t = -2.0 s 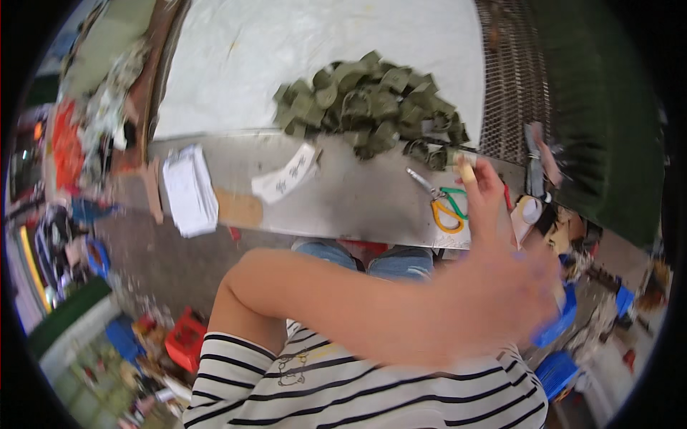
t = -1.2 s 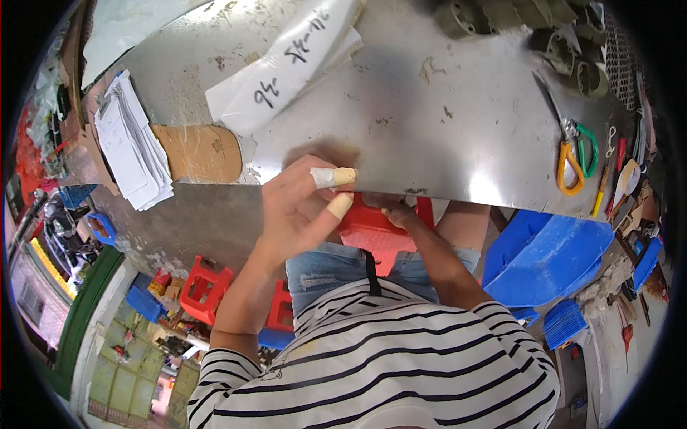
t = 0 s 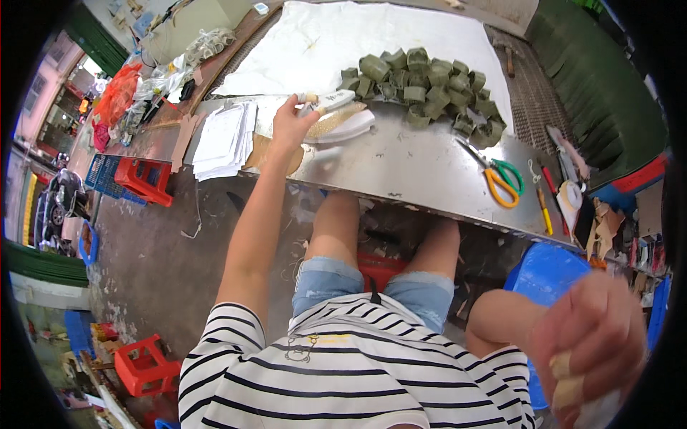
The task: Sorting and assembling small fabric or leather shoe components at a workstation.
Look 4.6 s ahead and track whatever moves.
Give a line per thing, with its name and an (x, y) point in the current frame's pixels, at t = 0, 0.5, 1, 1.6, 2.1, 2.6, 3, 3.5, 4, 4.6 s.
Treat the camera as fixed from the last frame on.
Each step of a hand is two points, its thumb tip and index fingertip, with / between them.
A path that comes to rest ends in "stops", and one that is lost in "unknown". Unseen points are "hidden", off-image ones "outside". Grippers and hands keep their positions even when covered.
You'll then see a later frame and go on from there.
numbered stack of white curved strips: (327, 103) (393, 159) (398, 162) (398, 162) (398, 162) (398, 162) (398, 162) (385, 158) (377, 150) (377, 150)
gold fabric strip with white back: (335, 119) (335, 119) (325, 88) (425, 189) (413, 173) (380, 145) (413, 169) (427, 188) (450, 200) (446, 192)
olive green plastic heel block: hidden hidden hidden hidden hidden hidden hidden hidden (498, 135) (513, 133)
clear backing film: hidden hidden hidden hidden (428, 162) (378, 206) hidden hidden hidden hidden
left hand: (318, 113)/(303, 101) (376, 161)/(376, 143) (313, 105)/(309, 92) (414, 160)/(417, 150) (404, 166)/(409, 153) (371, 119)/(374, 116) (413, 136)/(417, 135) (362, 162)/(364, 152) (420, 203)/(431, 201) (408, 163)/(415, 154)
right hand: (542, 421)/(558, 408) (436, 183)/(438, 181) (451, 182)/(449, 180) (431, 181)/(432, 174) (422, 176)/(434, 168) (390, 239)/(388, 232) (417, 188)/(420, 176) (445, 175)/(451, 165) (506, 198)/(514, 186) (504, 150)/(511, 127)

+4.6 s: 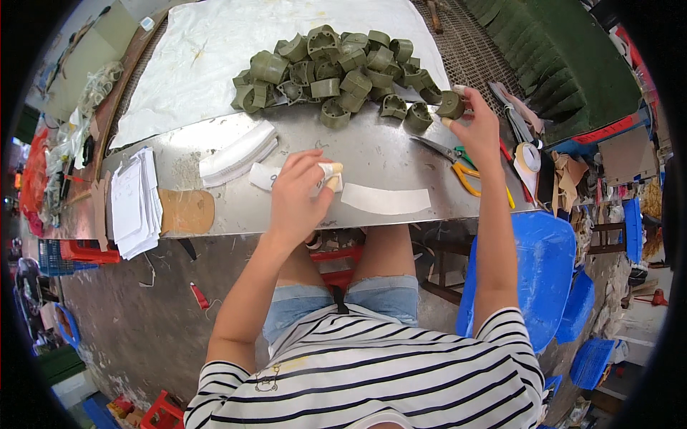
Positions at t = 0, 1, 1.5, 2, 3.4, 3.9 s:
gold fabric strip with white back: (386, 201) (386, 201) (365, 237) (320, 212) (320, 220) (333, 206)
olive green plastic heel block: (452, 104) (452, 167) (403, 224) (443, 176) (352, 251) (363, 225)
left hand: (330, 184)/(337, 171) (353, 242)/(353, 233) (351, 234)/(362, 229) (305, 216)/(324, 199) (308, 225)/(329, 196) (282, 221)/(297, 194)
right hand: (444, 126)/(449, 97) (441, 169)/(446, 153) (397, 229)/(402, 210) (435, 185)/(447, 164) (344, 261)/(369, 246) (357, 239)/(380, 224)

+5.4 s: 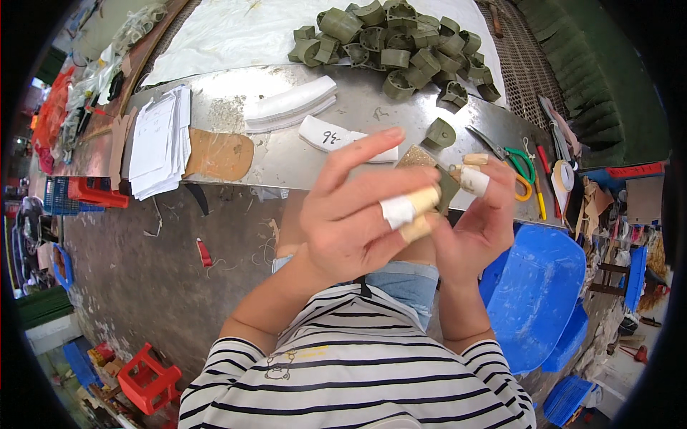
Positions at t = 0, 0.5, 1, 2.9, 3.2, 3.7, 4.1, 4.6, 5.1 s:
gold fabric strip with white back: (416, 161) (386, 168) (403, 162) (388, 189) (417, 169) (406, 135) (383, 156) (378, 178) (399, 185)
olive green plastic heel block: (441, 186) (416, 178) (420, 183) (408, 175) (417, 172) (406, 148) (400, 155) (399, 167) (417, 171)
left hand: (417, 209)/(422, 185) (378, 184)/(378, 159) (380, 194)/(393, 181) (410, 194)/(382, 134) (396, 148)/(413, 146) (408, 185)/(392, 120) (401, 178)/(380, 124) (405, 191)/(381, 140) (420, 193)/(390, 133)
right hand: (415, 202)/(460, 178) (407, 199)/(446, 178) (411, 196)/(443, 177) (430, 212)/(434, 193) (428, 192)/(441, 164) (427, 193)/(441, 162) (424, 187)/(431, 173) (442, 188)/(443, 184) (448, 202)/(457, 184)

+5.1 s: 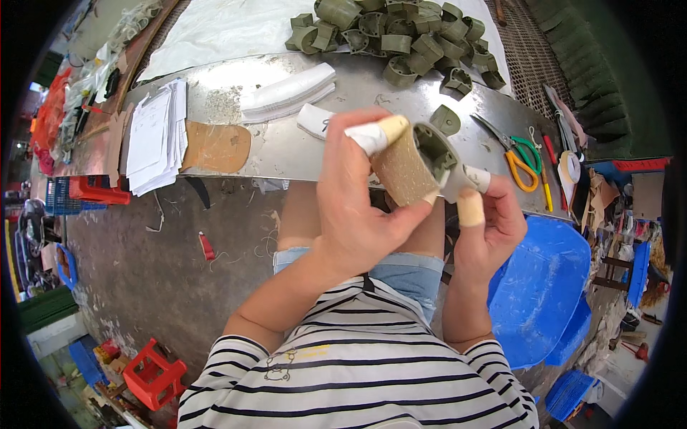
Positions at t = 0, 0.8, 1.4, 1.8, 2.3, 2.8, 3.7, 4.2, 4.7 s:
gold fabric strip with white back: (401, 174) (432, 146) (428, 166) (415, 165) (383, 162) (389, 167) (385, 166) (385, 150) (388, 170)
olive green plastic heel block: (421, 159) (422, 158) (418, 167) (418, 168) (408, 162) (413, 170) (407, 167) (402, 150) (401, 160)
left hand: (424, 183)/(391, 118) (414, 191)/(413, 117) (410, 191)/(419, 133) (396, 163)/(403, 130) (369, 166)/(398, 128) (390, 194)/(396, 129) (386, 192)/(387, 130) (397, 186)/(378, 117) (367, 151)/(400, 140)
right hand: (454, 192)/(463, 173) (433, 194)/(449, 167) (432, 178)/(445, 156) (423, 178)/(428, 165) (428, 181)/(451, 136) (415, 183)/(422, 143) (432, 162)/(422, 130) (403, 164)/(416, 115) (392, 206)/(420, 126)

